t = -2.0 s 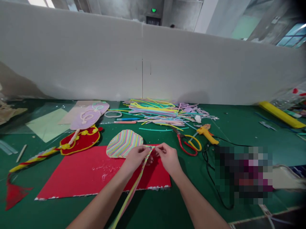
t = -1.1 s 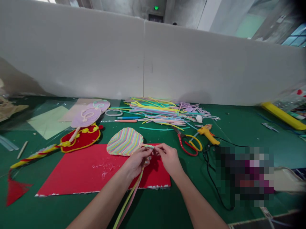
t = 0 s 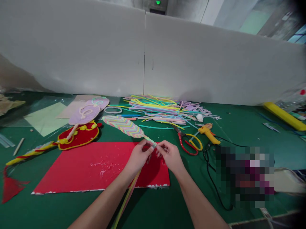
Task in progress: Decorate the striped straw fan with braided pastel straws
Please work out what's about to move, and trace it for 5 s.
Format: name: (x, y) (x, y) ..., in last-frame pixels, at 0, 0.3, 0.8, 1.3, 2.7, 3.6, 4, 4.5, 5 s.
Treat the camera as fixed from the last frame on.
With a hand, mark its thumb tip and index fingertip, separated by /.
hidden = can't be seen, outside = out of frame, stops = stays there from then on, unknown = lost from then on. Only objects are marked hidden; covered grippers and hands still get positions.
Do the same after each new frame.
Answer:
pastel striped fan: (125, 127) (125, 119) (135, 113) (138, 113) (194, 133) (194, 137) (195, 146) stops
braided pastel straws: (130, 191) (130, 191) (127, 189) (126, 185) (105, 149) (95, 150) (106, 156) (111, 153) (111, 150)
left hand: (156, 147)/(152, 148) (156, 146)/(152, 147) (157, 148)/(158, 146) (158, 147)/(157, 149) (153, 148)/(156, 153) (154, 144)/(152, 146) (153, 144)/(154, 145) stops
right hand: (157, 146)/(157, 150) (157, 146)/(158, 150) (158, 148)/(159, 150) (159, 153)/(159, 153) (162, 141)/(161, 144) (159, 141)/(158, 142) (161, 141)/(158, 141) (161, 140)/(159, 143) (162, 140)/(160, 143)

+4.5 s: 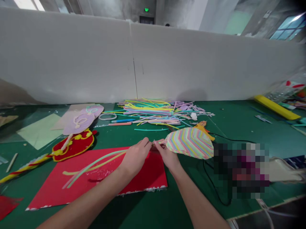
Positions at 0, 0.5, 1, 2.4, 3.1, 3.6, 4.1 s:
pastel striped fan: (189, 142) (190, 143) (188, 140) (165, 139) (163, 140) (165, 137) (176, 149)
braided pastel straws: (105, 160) (105, 157) (112, 175) (147, 185) (145, 186) (141, 186) (132, 199)
left hand: (146, 150)/(150, 149) (146, 149)/(151, 148) (147, 143)/(147, 150) (140, 154)/(141, 155) (142, 154)/(140, 158) (141, 152)/(140, 156) (138, 159)/(143, 162)
right hand: (155, 142)/(153, 145) (155, 142)/(154, 145) (155, 144)/(154, 146) (149, 158)/(142, 155) (148, 157)/(142, 159) (144, 156)/(141, 156) (148, 165)/(143, 162)

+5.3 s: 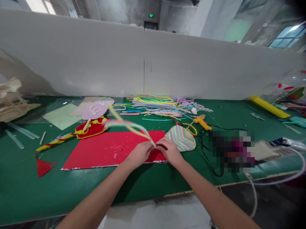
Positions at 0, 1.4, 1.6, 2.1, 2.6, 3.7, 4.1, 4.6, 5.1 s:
pastel striped fan: (181, 138) (181, 138) (181, 139) (182, 138) (182, 139) (188, 135) (187, 136) (189, 139) (190, 141)
braided pastel straws: (131, 127) (145, 125) (144, 122) (144, 122) (142, 124) (130, 139) (127, 153) (126, 153) (118, 162)
left hand: (152, 148)/(155, 151) (154, 148)/(154, 151) (152, 148)/(153, 150) (151, 147)/(153, 151) (151, 149)/(152, 153) (160, 136)/(163, 139) (159, 133)/(162, 136) (159, 132)/(159, 140) (158, 137)/(159, 140)
right hand: (157, 146)/(155, 146) (154, 143)/(157, 146) (156, 143)/(157, 146) (155, 148)/(156, 147) (155, 148)/(157, 149) (165, 135)/(166, 136) (164, 130)/(164, 132) (164, 134)/(163, 135) (163, 134)/(163, 136)

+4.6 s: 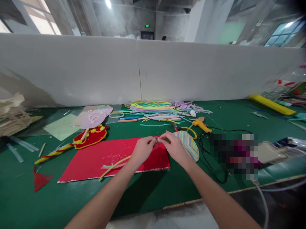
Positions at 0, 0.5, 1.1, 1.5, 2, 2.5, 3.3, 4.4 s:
braided pastel straws: (122, 162) (115, 172) (130, 125) (110, 152) (109, 186) (145, 183) (157, 113) (132, 130)
left hand: (156, 138)/(156, 147) (155, 144)/(156, 146) (154, 144)/(155, 146) (150, 154)/(160, 147) (154, 149)/(157, 144) (153, 150)/(157, 150) (156, 146)/(156, 151) (164, 138)/(167, 136)
right hand: (161, 140)/(160, 141) (160, 140)/(160, 143) (160, 145)/(160, 146) (160, 139)/(161, 140) (160, 145)/(160, 146) (161, 147)/(160, 149) (160, 147)/(160, 147) (169, 138)/(169, 139)

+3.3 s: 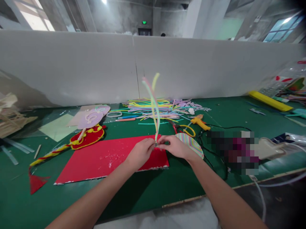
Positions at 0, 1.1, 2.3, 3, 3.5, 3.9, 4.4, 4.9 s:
braided pastel straws: (155, 111) (129, 129) (128, 181) (156, 184) (162, 116) (147, 132) (148, 128) (131, 134)
left hand: (154, 145)/(155, 150) (162, 136)/(165, 134) (156, 140)/(158, 143) (154, 150)/(156, 149) (155, 150)/(156, 152) (156, 147)/(153, 154) (154, 145)/(155, 142) (151, 149)/(159, 148)
right hand: (158, 146)/(158, 146) (167, 136)/(167, 138) (162, 138)/(161, 139) (160, 146)/(160, 148) (160, 149)/(159, 150) (157, 151)/(158, 153) (158, 151)/(158, 153) (162, 151)/(162, 151)

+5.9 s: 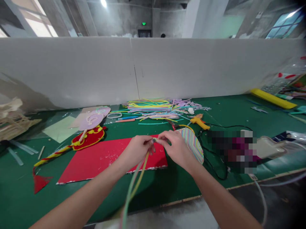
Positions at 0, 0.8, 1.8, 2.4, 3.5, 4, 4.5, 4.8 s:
pastel striped fan: (191, 144) (188, 145) (186, 147) (185, 147) (187, 143) (181, 142) (170, 145) (170, 147)
braided pastel straws: (136, 178) (151, 184) (154, 134) (149, 135) (148, 135) (157, 116) (152, 116) (152, 117)
left hand: (152, 142)/(154, 151) (151, 150)/(153, 149) (153, 149)/(146, 151) (152, 149)/(150, 156) (150, 156)/(158, 153) (150, 138)/(151, 137) (142, 134)/(143, 135) (147, 137)/(146, 133)
right hand: (159, 140)/(159, 141) (157, 145)/(157, 147) (154, 151)/(154, 152) (155, 152)/(154, 154) (159, 153)/(160, 154) (153, 139)/(153, 139) (174, 132)/(173, 129) (174, 135)/(174, 132)

